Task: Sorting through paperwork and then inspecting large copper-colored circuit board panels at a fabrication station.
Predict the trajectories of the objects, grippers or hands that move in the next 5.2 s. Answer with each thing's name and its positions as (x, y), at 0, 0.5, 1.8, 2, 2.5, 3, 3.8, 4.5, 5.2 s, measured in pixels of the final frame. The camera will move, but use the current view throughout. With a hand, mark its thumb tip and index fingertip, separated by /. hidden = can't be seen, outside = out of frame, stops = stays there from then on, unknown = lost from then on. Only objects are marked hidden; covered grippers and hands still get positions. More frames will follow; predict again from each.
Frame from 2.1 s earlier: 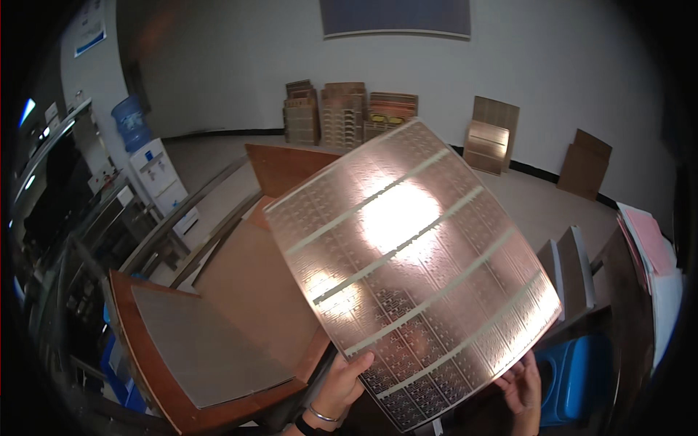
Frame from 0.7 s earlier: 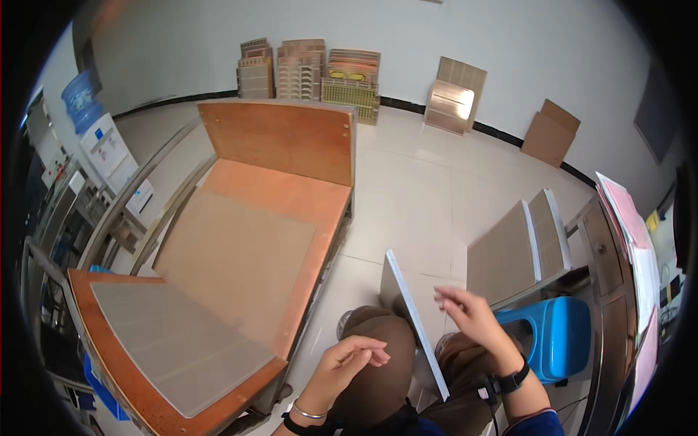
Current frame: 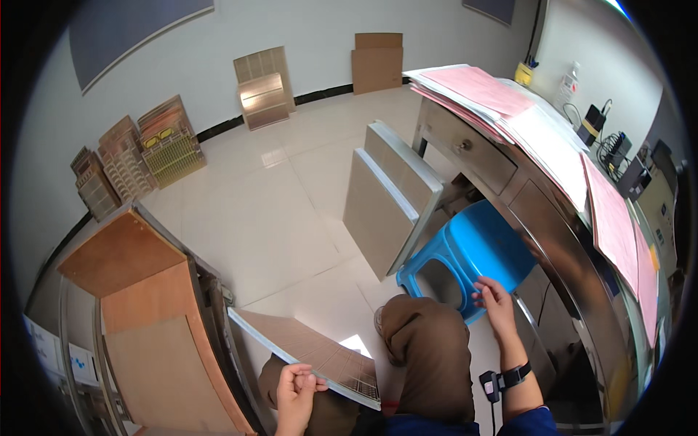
stack of copper circuit panels: (311, 355) (310, 357) (308, 360) (308, 358) (309, 357) (307, 367) (387, 349) (399, 320) (376, 342)
blue plastic stool: (469, 259) (469, 262) (437, 304) (437, 304) (437, 304) (437, 304) (437, 304) (437, 304) (451, 292)
left hand: (309, 372)/(310, 370) (260, 354)/(235, 341) (250, 318)/(235, 313) (251, 316)/(238, 314) (249, 309)/(246, 308) (231, 357)/(223, 341) outside/(254, 415) (339, 405)/(345, 402) (319, 434)/outside
right hand: (483, 289)/(478, 279) (493, 256)/(495, 241) (406, 385)/(402, 391) (392, 380)/(381, 395) (369, 392)/(362, 401) (379, 385)/(377, 395) (490, 348)/(473, 337) (487, 336)/(486, 338) (468, 298)/(464, 295)

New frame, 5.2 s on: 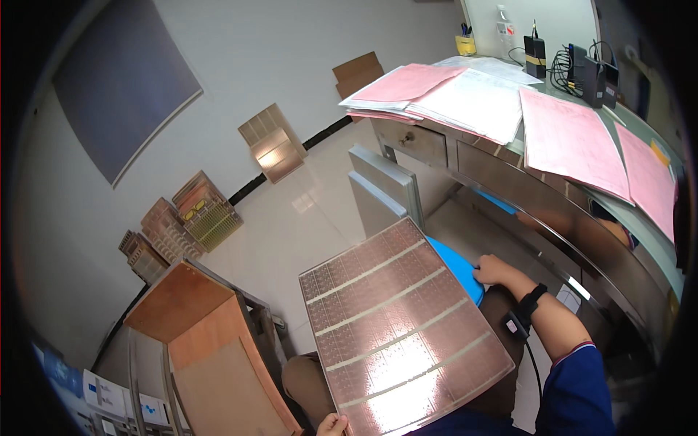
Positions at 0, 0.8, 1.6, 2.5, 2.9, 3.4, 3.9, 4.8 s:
stack of copper circuit panels: (395, 329) (345, 316) (325, 298) hidden hidden (276, 249) stops
blue plastic stool: (458, 270) (390, 253) (349, 250) stops
copper circuit board panel: hidden hidden hidden (299, 292) (296, 303) (295, 305) (316, 312) (322, 306)
left hand: (345, 416)/(350, 420) (306, 396)/(311, 402) (287, 362)/(289, 356) (268, 389)/(276, 385) (220, 391)/(228, 376) (274, 390)/(267, 381) (261, 390)/(269, 389) (248, 389)/(255, 384)
right hand: (476, 271)/(474, 270) (407, 252)/(408, 249) (394, 300)/(391, 277) (422, 281)/(412, 268) (393, 303)/(385, 292) (440, 244)/(426, 242) (446, 260)/(434, 260) (447, 276)/(436, 269)

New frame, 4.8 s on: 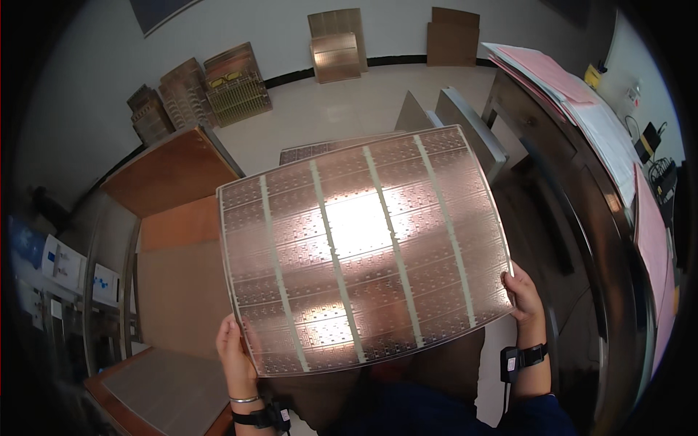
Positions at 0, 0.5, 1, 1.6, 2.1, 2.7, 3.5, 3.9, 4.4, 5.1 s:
copper circuit board panel: (365, 251) (315, 216) (322, 239) (327, 244) (326, 237) (316, 235) (283, 226) (297, 236) (302, 234) (171, 314)
left hand: (229, 321)/(239, 316) (306, 332)/(292, 303) (322, 336)/(313, 310) (327, 339)/(322, 313) (314, 343)/(312, 325) (288, 340)/(280, 315) (265, 339)/(251, 314) (253, 347)/(237, 323) (247, 342)/(231, 325) (262, 385)/(266, 375)
right hand: (505, 278)/(490, 262) (483, 291)/(470, 273) (501, 265)/(485, 262) (495, 270)/(477, 266) (494, 275)/(483, 269) (480, 294)/(468, 280) (448, 295)/(435, 275) (431, 309)/(420, 288) (413, 313)/(401, 292) (230, 326)/(238, 327)

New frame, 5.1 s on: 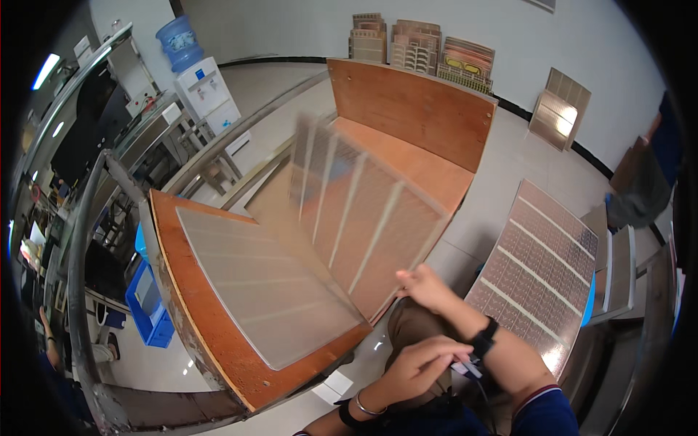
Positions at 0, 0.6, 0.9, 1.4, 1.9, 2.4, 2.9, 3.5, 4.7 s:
stack of copper circuit panels: (537, 278) (537, 278) (550, 275) (576, 355) stops
copper circuit board panel: (360, 223) (265, 282) stops
copper circuit board panel: hidden hidden hidden (548, 277) (561, 282) (547, 256) (534, 279) (547, 289) (549, 259)
left hand: (449, 356)/(465, 349) (435, 308)/(442, 303) (461, 293)/(460, 283) (471, 294)/(472, 281) (449, 283)/(455, 266) (452, 312)/(455, 299) (412, 283)/(416, 296) (404, 281)/(407, 292) (469, 308)/(464, 280)
right hand: (396, 275)/(397, 281) (510, 307)/(505, 291) (553, 351)/(567, 335) (564, 355)/(578, 338) (578, 354)/(574, 340) (601, 345)/(600, 331) (597, 363)/(590, 356) (604, 373)/(591, 358) (558, 371)/(560, 350)

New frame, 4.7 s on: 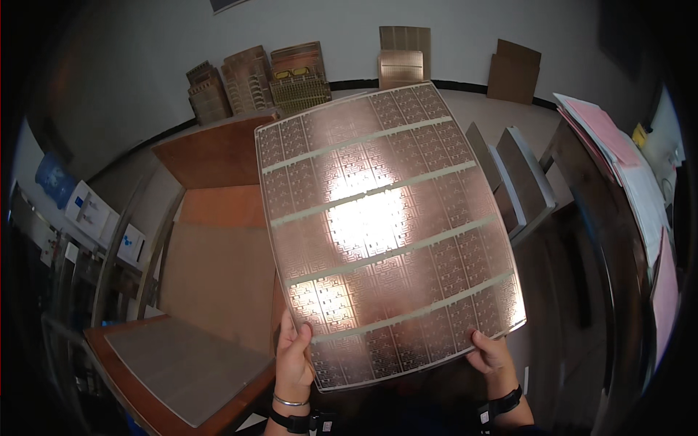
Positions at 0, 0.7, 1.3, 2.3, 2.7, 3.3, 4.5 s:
stack of copper circuit panels: (459, 330) (459, 330) (459, 330) (459, 330) (459, 330) (459, 330) (404, 249)
copper circuit board panel: (387, 234) (383, 252) (349, 234) (358, 229) (337, 224) (220, 235) (186, 364)
left hand: (311, 326)/(302, 300) (288, 332)/(276, 314) (288, 350)/(275, 328) (303, 353)/(297, 324) (289, 350)/(280, 322) (223, 349)/(209, 339) (328, 300)/(326, 292)
right hand: (476, 333)/(472, 307) (444, 347)/(439, 323) (436, 356)/(421, 353) (442, 355)/(438, 327) (436, 362)/(431, 361) (330, 281)/(330, 286) (485, 308)/(489, 288)

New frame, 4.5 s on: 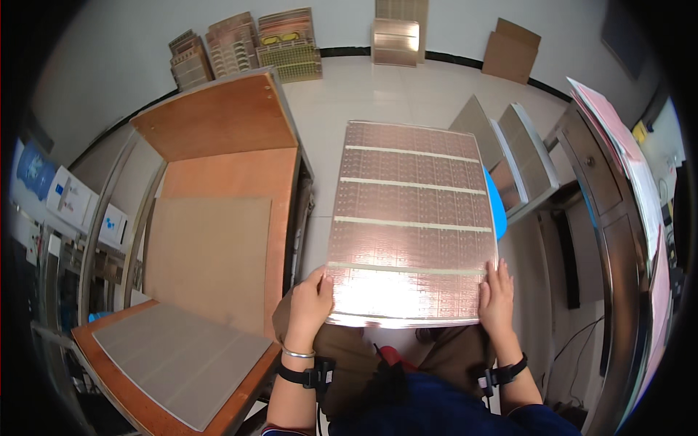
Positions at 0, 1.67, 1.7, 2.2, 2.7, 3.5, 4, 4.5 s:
stack of copper circuit panels: (410, 221) (449, 131) stops
copper circuit board panel: hidden (404, 204) (405, 206) (398, 205) (378, 214) (371, 234) stops
left hand: (327, 277)/(323, 268) (318, 322)/(308, 295) (310, 319)/(299, 292) (356, 337)/(354, 307) (287, 321)/(290, 303) (286, 335)/(292, 333) (280, 329)/(284, 332) (305, 341)/(305, 357)
right hand: (489, 284)/(493, 264) (530, 263)/(520, 248) (536, 261)/(528, 245) (514, 275)/(502, 257) (524, 283)/(500, 273) (498, 291)/(483, 272) (501, 294)/(485, 272) (502, 282)/(496, 268)

